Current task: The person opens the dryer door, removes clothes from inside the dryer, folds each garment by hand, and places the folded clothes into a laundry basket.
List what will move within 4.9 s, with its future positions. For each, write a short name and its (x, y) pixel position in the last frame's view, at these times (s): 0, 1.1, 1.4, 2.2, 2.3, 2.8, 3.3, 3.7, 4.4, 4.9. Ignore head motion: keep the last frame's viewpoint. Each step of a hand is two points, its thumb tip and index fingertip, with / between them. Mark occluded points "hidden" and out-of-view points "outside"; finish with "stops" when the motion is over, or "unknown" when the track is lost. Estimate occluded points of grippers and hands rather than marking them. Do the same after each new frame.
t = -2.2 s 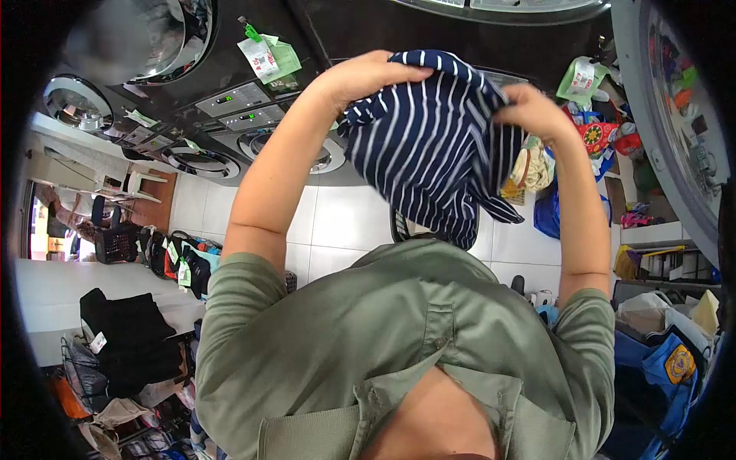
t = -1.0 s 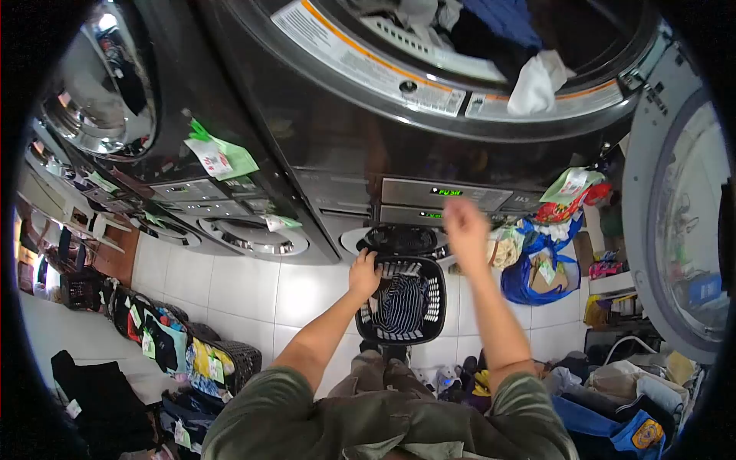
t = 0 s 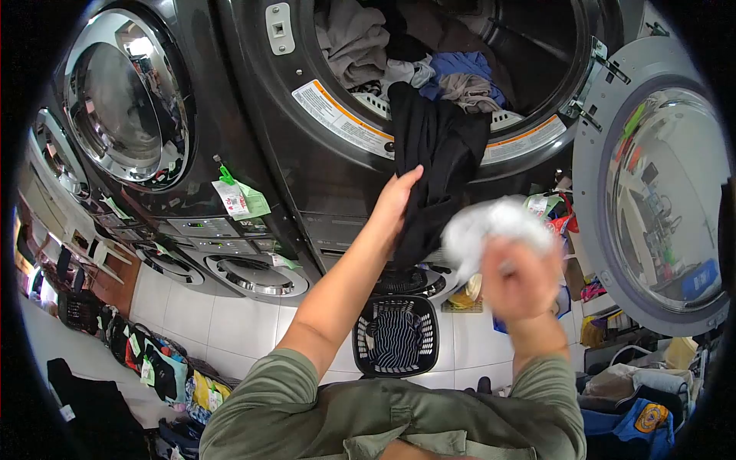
small white and grey clothes: (492, 230) (422, 310) (397, 363) (397, 363) (397, 363) (397, 363) (397, 363) (397, 363) hidden hidden
black drawstring shorts: (435, 161) (330, 257) (339, 293) (354, 338) (360, 340) (389, 313) (409, 314) (392, 274) (395, 340) (393, 335)
left hand: (424, 168)/(433, 168) (315, 200)/(330, 189) (287, 291)/(308, 277) (341, 372)/(351, 321) (367, 363)/(371, 298) (337, 323)/(331, 302) (375, 300)/(363, 282) (362, 299)/(381, 256) (362, 337)/(361, 343) (366, 233)/(349, 207)
right hand: (482, 231)/(486, 228) (439, 280)/(433, 283) (454, 275)/(457, 259) (395, 336)/(403, 329) (391, 341)/(405, 334) (461, 332)/(462, 316) (463, 308)/(461, 292) (444, 310)/(440, 285) (437, 334)/(442, 326) (437, 259)/(438, 250)

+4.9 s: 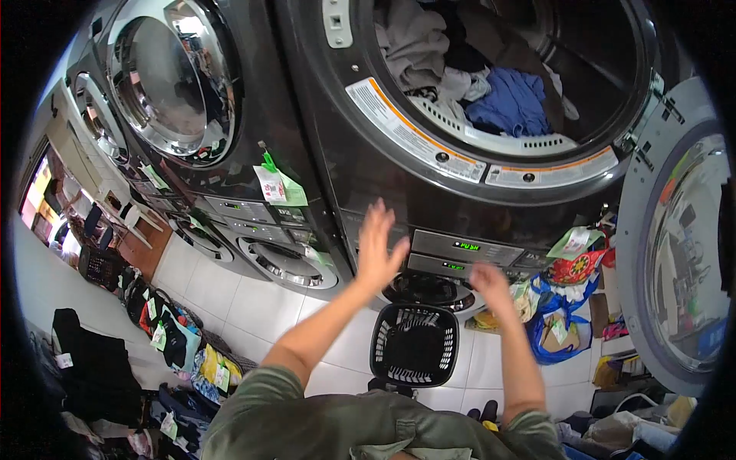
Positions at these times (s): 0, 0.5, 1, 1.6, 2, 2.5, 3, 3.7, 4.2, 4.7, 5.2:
grey-brown garment: (506, 48) (516, 46) (548, 42) (499, 238) (465, 333) (430, 352) (425, 351) (412, 362) (406, 383) (424, 352) (400, 339)
left hand: (405, 242)/(392, 214) (382, 102)/(349, 77) (379, 104)/(353, 83) (463, 255)/(477, 234) (394, 294)/(404, 287) (373, 321)/(369, 320) (340, 333)/(341, 325) (323, 349)/(342, 349) (302, 344)/(308, 344) (353, 336)/(353, 318) (372, 353)/(372, 349)
right hand: (472, 278)/(474, 269) (465, 32)/(475, 18) (600, 19)/(591, 10) (494, 374)/(481, 362) (549, 337)/(542, 329) (516, 320)/(515, 313) (534, 333)/(536, 323) (519, 369)/(497, 367) (518, 388)/(513, 384) (510, 365)/(503, 358) (435, 358)/(434, 355)

